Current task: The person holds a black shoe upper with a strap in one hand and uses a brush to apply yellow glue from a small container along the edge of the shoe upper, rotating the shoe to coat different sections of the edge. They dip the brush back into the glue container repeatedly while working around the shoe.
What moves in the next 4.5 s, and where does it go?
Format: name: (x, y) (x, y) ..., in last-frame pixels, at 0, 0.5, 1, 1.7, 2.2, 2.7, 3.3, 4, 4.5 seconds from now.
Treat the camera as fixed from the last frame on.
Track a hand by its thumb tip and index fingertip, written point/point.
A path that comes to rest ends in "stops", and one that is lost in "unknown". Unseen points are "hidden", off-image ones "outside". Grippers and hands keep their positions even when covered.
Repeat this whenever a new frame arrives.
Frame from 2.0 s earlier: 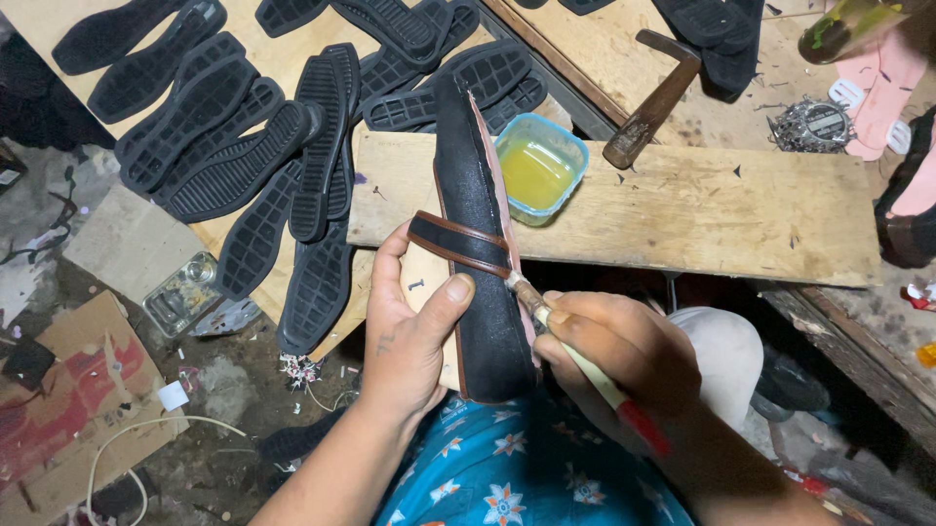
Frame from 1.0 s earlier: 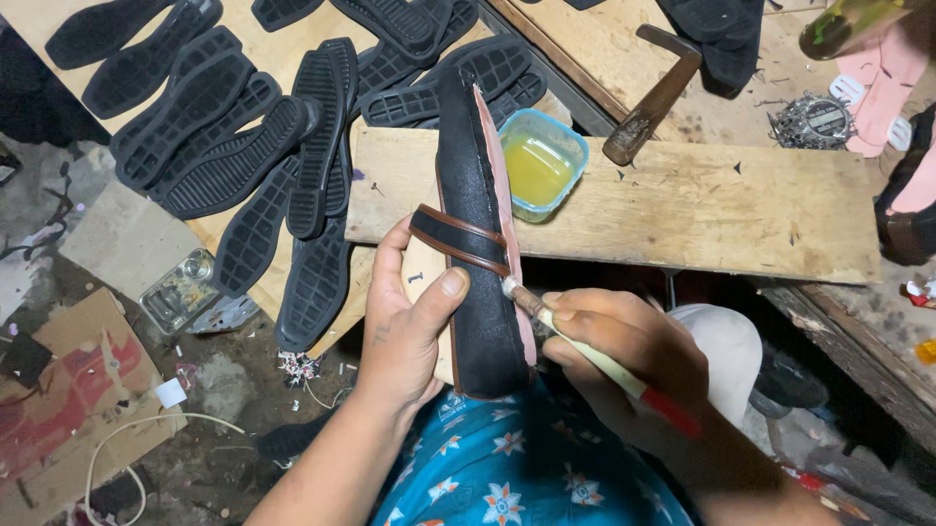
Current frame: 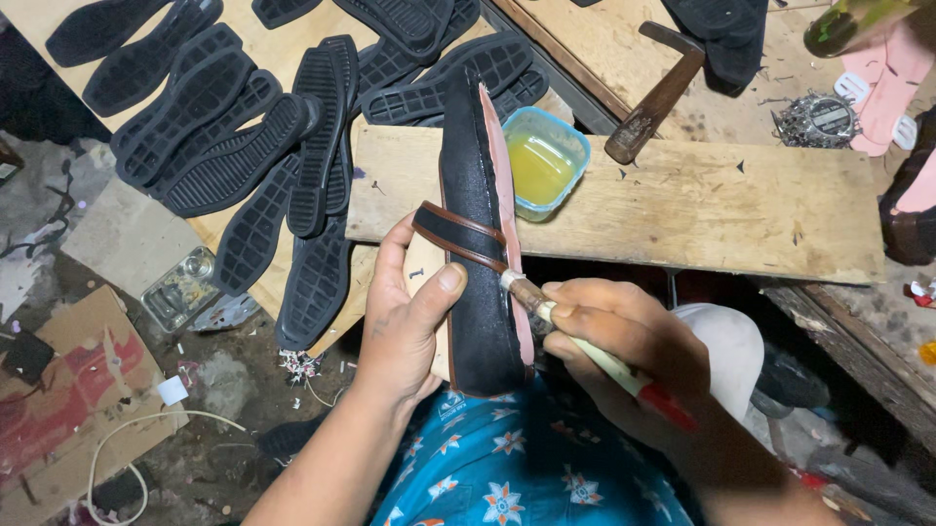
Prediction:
black shoe with brown strap on a last: (472, 240) (469, 236) (461, 230) (462, 230) (457, 229) stops
cream glue brush with red tip: (597, 351) (598, 359) (601, 378) (604, 354) (605, 364) (617, 373) (604, 360) (616, 361) (610, 355)
left hand: (457, 271)/(434, 212) (451, 263)/(430, 210) (439, 252)/(421, 204) (439, 252)/(423, 204) (433, 250)/(423, 207) (423, 241)/(427, 206) (420, 236)/(427, 209) stops
right hand: (552, 347)/(565, 312) (555, 361)/(562, 323) (555, 380)/(566, 344) (560, 353)/(569, 318) (561, 360)/(569, 334) (566, 367)/(575, 342) (557, 360)/(568, 331) stops

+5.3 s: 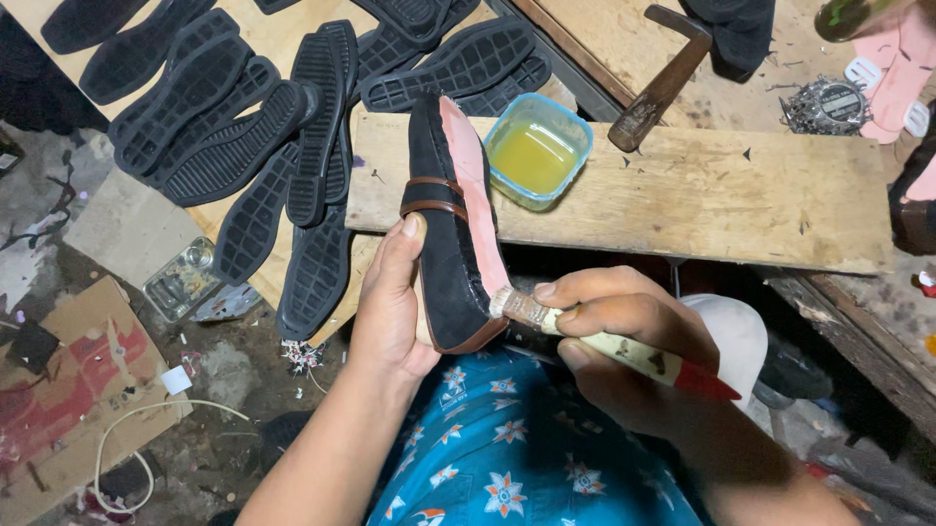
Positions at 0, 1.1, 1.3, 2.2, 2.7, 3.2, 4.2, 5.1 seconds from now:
black shoe with brown strap on a last: (452, 222) (475, 267) (479, 279) (443, 276) (454, 280) (470, 281) (483, 290) (482, 287)
cream glue brush with red tip: (614, 345) (637, 292) (612, 251) (603, 140) (637, 161) (699, 196) (661, 306) (652, 323)
left hand: (413, 220)/(446, 205) (474, 334)/(490, 286) (435, 308)/(482, 272) (398, 302)/(437, 236) (444, 316)/(462, 242) (469, 324)/(473, 248) (501, 354)/(496, 267) (502, 351)/(493, 256)
right hand: (566, 348)/(574, 323) (572, 295)/(575, 266) (567, 267)/(565, 245) (585, 147)/(593, 136) (609, 164)/(607, 179) (670, 205)/(655, 182) (606, 302)/(608, 274) (595, 317)/(600, 283)

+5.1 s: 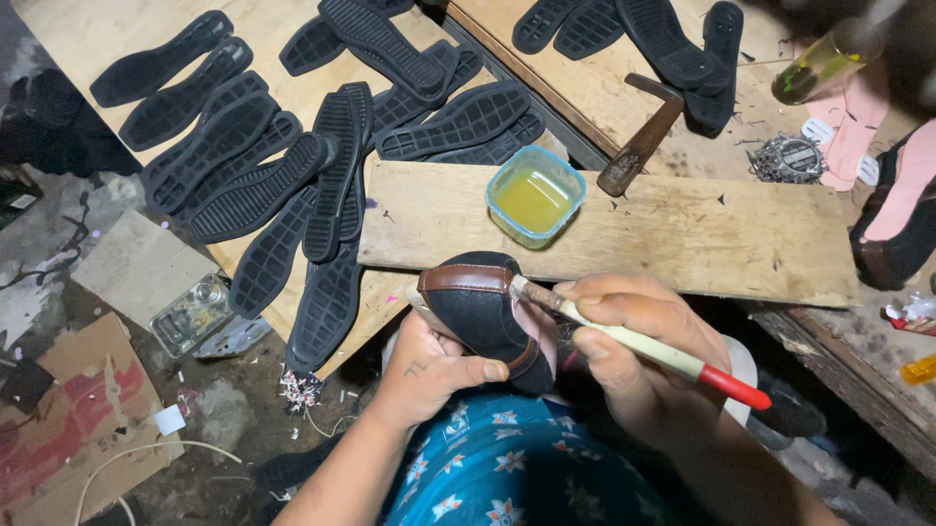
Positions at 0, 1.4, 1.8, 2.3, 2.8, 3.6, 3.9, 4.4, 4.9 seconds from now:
black shoe with brown strap on a last: (486, 316) (487, 308) (491, 310) (489, 308) (493, 311) (496, 311) (497, 308) (499, 305) (507, 313)
cream glue brush with red tip: (638, 342) (608, 356) (616, 340) (607, 343) (608, 335) (596, 336) (596, 337) (593, 336) (636, 273)
left hand: (505, 374)/(495, 288) (510, 360)/(492, 281) (510, 360)/(493, 284) (511, 354)/(494, 280) stops
right hand: (588, 338)/(592, 308) (558, 345)/(575, 313) (567, 330)/(583, 298) (559, 332)/(578, 300) (563, 322)/(576, 293) (555, 327)/(570, 298) (560, 330)/(568, 299) (557, 333)/(565, 305) (593, 275)/(597, 253)

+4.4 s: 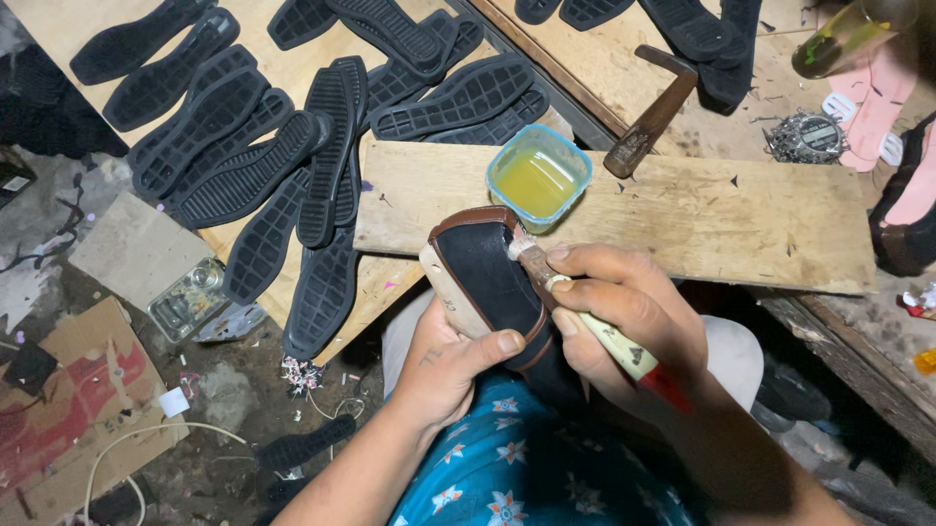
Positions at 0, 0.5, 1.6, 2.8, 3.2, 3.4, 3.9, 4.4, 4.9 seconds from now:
black shoe with brown strap on a last: (500, 294) (508, 301) (472, 291) (473, 295) (472, 297) (473, 296) (462, 311) (419, 306) (393, 323)
cream glue brush with red tip: (600, 326) (645, 259) (625, 222) (624, 260) (607, 272) (603, 276) (635, 236) (570, 165) (627, 170)
left hand: (517, 340)/(504, 269) (516, 339)/(500, 265) (448, 268)/(462, 225) (467, 296)/(446, 233) (464, 292)/(446, 236) (464, 290)/(446, 235) (428, 269)/(448, 251) (372, 255)/(436, 267) (341, 277)/(407, 285)
right hand: (561, 323)/(570, 293) (599, 262)/(604, 238) (577, 220)/(582, 194) (577, 246)/(585, 222) (566, 258)/(575, 236) (561, 262)/(570, 240) (585, 230)/(591, 216) (552, 178)/(563, 165) (591, 180)/(594, 178)

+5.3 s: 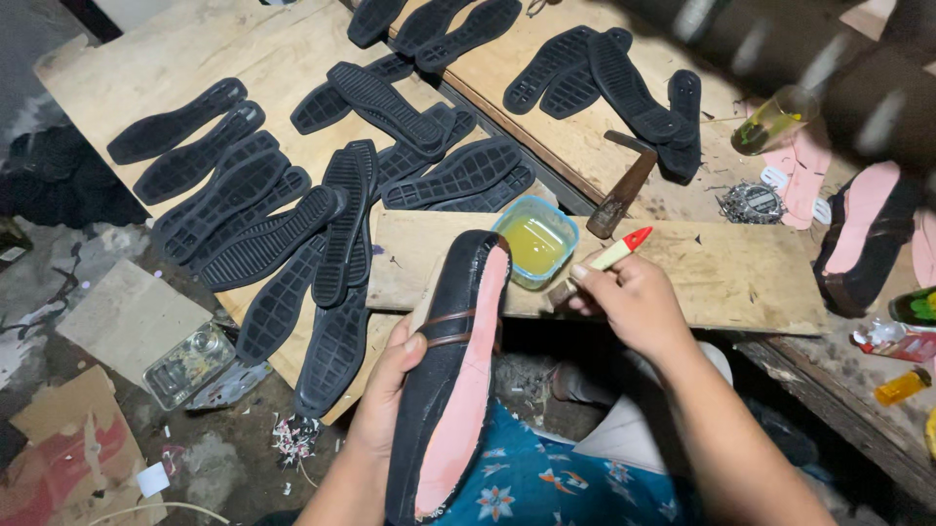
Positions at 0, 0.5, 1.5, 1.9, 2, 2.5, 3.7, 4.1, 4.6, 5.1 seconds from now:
black shoe with brown strap on a last: (448, 368) (479, 341) (482, 340) (482, 339) (481, 339) (479, 337) stops
cream glue brush with red tip: (601, 263) (609, 287) (623, 279) (615, 287) (612, 289) (602, 299) (590, 328) (589, 331) (589, 338) (593, 344)
left hand: (418, 336)/(450, 307) (462, 326)/(463, 280) (480, 343)/(456, 280) (477, 339)/(455, 281) (476, 338)/(454, 281) (474, 335)/(452, 282) (466, 328)/(449, 277) stops
right hand: (587, 262)/(582, 264) (577, 281)/(579, 263) (590, 278)/(597, 258) (582, 287)/(589, 266) (579, 288)/(586, 268) (567, 296)/(575, 277) (556, 325)/(563, 307) (555, 326)/(565, 310) (556, 329)/(564, 313) (557, 337)/(566, 319)

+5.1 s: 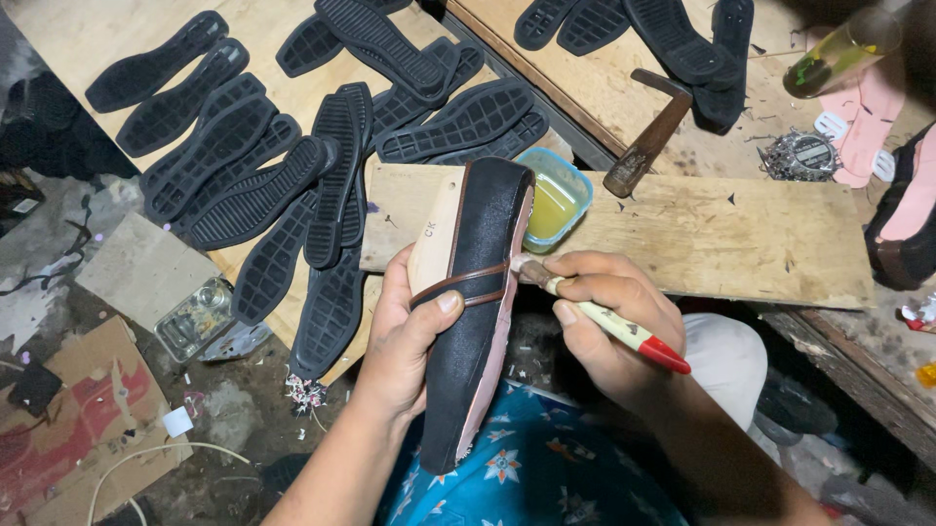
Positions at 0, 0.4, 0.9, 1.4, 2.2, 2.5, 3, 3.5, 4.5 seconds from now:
black shoe with brown strap on a last: (468, 301) (470, 299) (470, 304) (463, 311) (436, 314) (458, 311) (475, 305) (470, 304) (468, 303)
cream glue brush with red tip: (600, 316) (595, 312) (583, 324) (595, 295) (611, 184) (630, 232) (620, 267) (600, 290) (601, 291)
left hand: (456, 297)/(445, 239) (459, 304)/(440, 238) (452, 290)/(447, 246) (436, 287)/(461, 246) (382, 294)/(440, 283) (420, 296)/(445, 261) (456, 305)/(453, 244) (458, 303)/(440, 244) (453, 300)/(437, 242)
right hand: (561, 307)/(571, 288) (558, 301)/(568, 283) (551, 321)/(557, 299) (557, 294)/(561, 277) (587, 204)/(592, 196) (599, 241)/(585, 239) (579, 278)/(581, 260) (559, 297)/(563, 274) (562, 303)/(565, 281)

